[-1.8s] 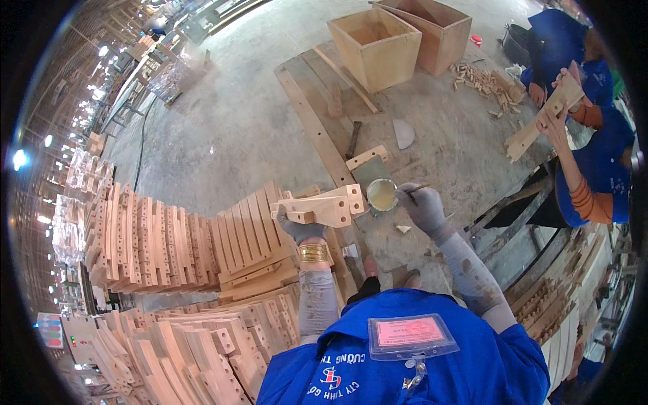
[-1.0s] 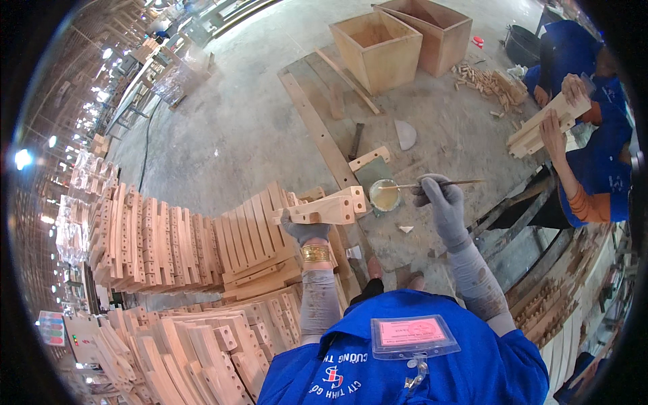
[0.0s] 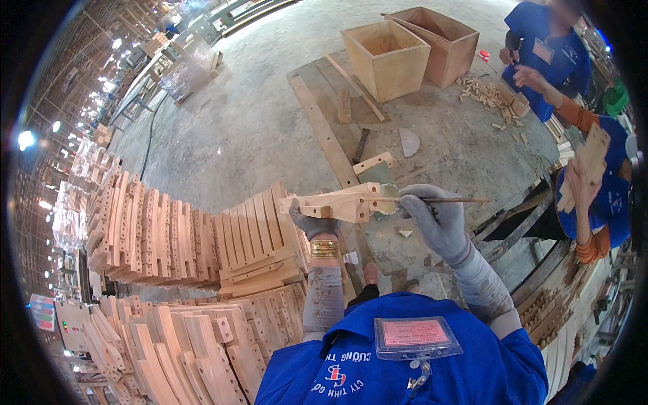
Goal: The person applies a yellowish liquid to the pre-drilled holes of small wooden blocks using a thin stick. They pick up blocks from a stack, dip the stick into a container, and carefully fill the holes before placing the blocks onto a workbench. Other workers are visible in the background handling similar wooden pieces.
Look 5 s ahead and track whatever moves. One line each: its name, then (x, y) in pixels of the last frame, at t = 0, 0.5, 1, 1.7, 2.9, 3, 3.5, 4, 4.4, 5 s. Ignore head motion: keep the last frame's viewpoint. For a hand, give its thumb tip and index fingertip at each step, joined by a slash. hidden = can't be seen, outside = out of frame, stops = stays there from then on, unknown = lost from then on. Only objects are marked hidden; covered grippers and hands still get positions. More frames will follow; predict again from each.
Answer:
bunch of short drilled wooden blocks: (336, 204) (334, 202) (334, 202) (333, 200) (439, 130) (458, 131) (497, 128) (464, 148) (464, 148) hidden
thin wooden glue stick: (429, 199) (431, 210) (431, 213) (434, 203) (524, 266) (521, 281) (530, 294) (472, 197) (308, 224) hidden
left hand: (290, 200)/(302, 190) (292, 196)/(305, 190) (291, 195)/(305, 188) (289, 193)/(302, 187) (452, 122)/(441, 111) (472, 132)/(460, 109) (497, 155)/(487, 137) (315, 215)/(294, 210) (304, 256)/(288, 264) (320, 277)/(318, 275)
right hand: (408, 201)/(403, 195) (410, 212)/(405, 205) (404, 216)/(404, 209) (411, 202)/(408, 196) (518, 257)/(521, 246) (516, 272)/(520, 262) (526, 286)/(529, 280) (465, 196)/(458, 187) (315, 245)/(305, 230) (301, 255)/(280, 247)

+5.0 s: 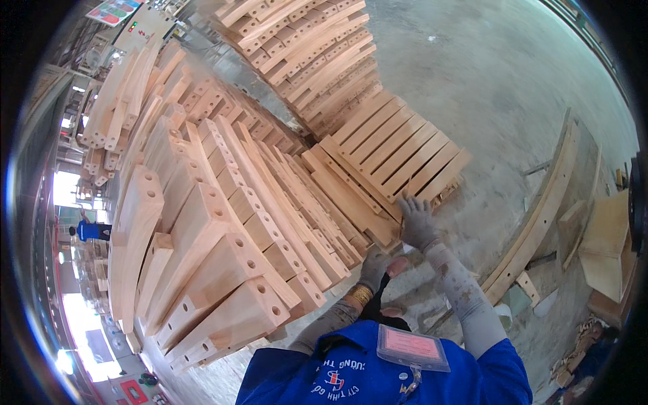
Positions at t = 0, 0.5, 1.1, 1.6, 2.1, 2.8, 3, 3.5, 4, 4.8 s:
thin wooden glue stick: hidden hidden hidden hidden hidden hidden (503, 339) outside hidden hidden
pair of long curved wooden pieces: hidden hidden hidden hidden hidden (400, 181) (477, 247) (517, 362) (529, 367) (534, 365)
left hand: (387, 258)/(388, 252) (386, 238)/(388, 241) (391, 239)/(398, 238) (386, 240)/(394, 237) (396, 235)/(405, 234) (425, 248)/(439, 239) (489, 280)/(498, 270) (514, 362)/(511, 365) (533, 376)/(529, 373) (488, 264)/(494, 246)
right hand: (403, 227)/(401, 199) (386, 214)/(397, 183) (386, 193)/(393, 167) (392, 188)/(393, 164) (393, 197)/(402, 160) (410, 314)/(452, 276) (464, 377)/(518, 350) outside outside/(507, 399) (485, 401)/(491, 400)

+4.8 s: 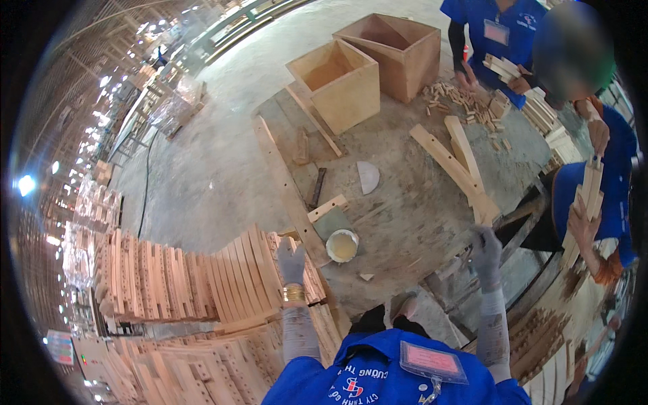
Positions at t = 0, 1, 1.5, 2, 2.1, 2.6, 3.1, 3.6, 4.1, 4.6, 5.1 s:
thin wooden glue stick: hidden hidden hidden (373, 142) (388, 151) (412, 176) (438, 205) (424, 187) hidden hidden hidden
white cup of yellowish glue: (342, 246) (342, 246) (267, 247) (300, 217) (327, 209) (411, 179) (415, 185) (423, 172) (424, 176) hidden hidden
gray-green square board: (333, 228) (330, 231) (255, 243) (284, 208) (311, 199) (398, 164) (399, 173) (402, 160) (391, 159) hidden hidden
worn brown wooden block: (301, 146) (301, 146) (301, 146) (369, 148) (389, 161) (400, 161) (410, 161) (410, 161) hidden hidden hidden
left hand: (300, 244)/(290, 235) (313, 231)/(311, 233) (249, 263)/(244, 256) (274, 232)/(271, 223) (294, 214)/(293, 209) (381, 156)/(381, 159) (383, 170)/(378, 173) (387, 160)/(385, 160) (345, 170)/(340, 163) (472, 326)/(476, 325) outside
right hand: (473, 239)/(475, 230) (354, 224)/(356, 210) (289, 157)/(303, 133) (382, 160)/(381, 141) (404, 165)/(403, 149) (455, 193)/(459, 181) (448, 225)/(450, 218) (440, 215)/(441, 204) (419, 247)/(430, 232) (403, 360)/(404, 359) outside

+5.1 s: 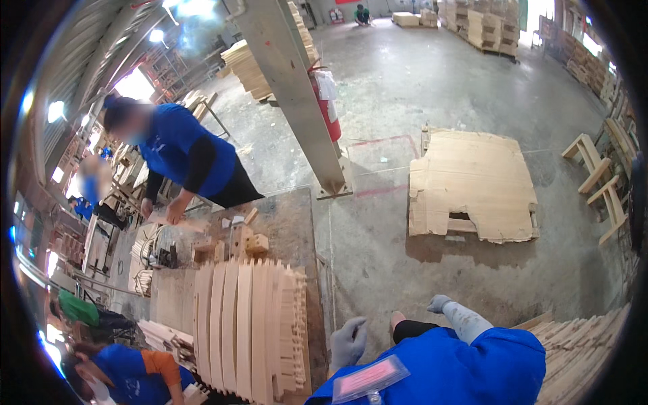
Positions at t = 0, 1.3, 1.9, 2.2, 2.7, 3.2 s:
left hand: (365, 329)/(363, 321) (386, 26)/(387, 25) (388, 12)/(388, 12) (391, 9)/(391, 9) (374, 25)/(373, 27) (377, 20)/(377, 22)
right hand: (425, 310)/(428, 308) (390, 69)/(391, 72) (409, 57)/(411, 60) (396, 34)/(397, 36) (411, 39)/(413, 41) (399, 22)/(401, 24)

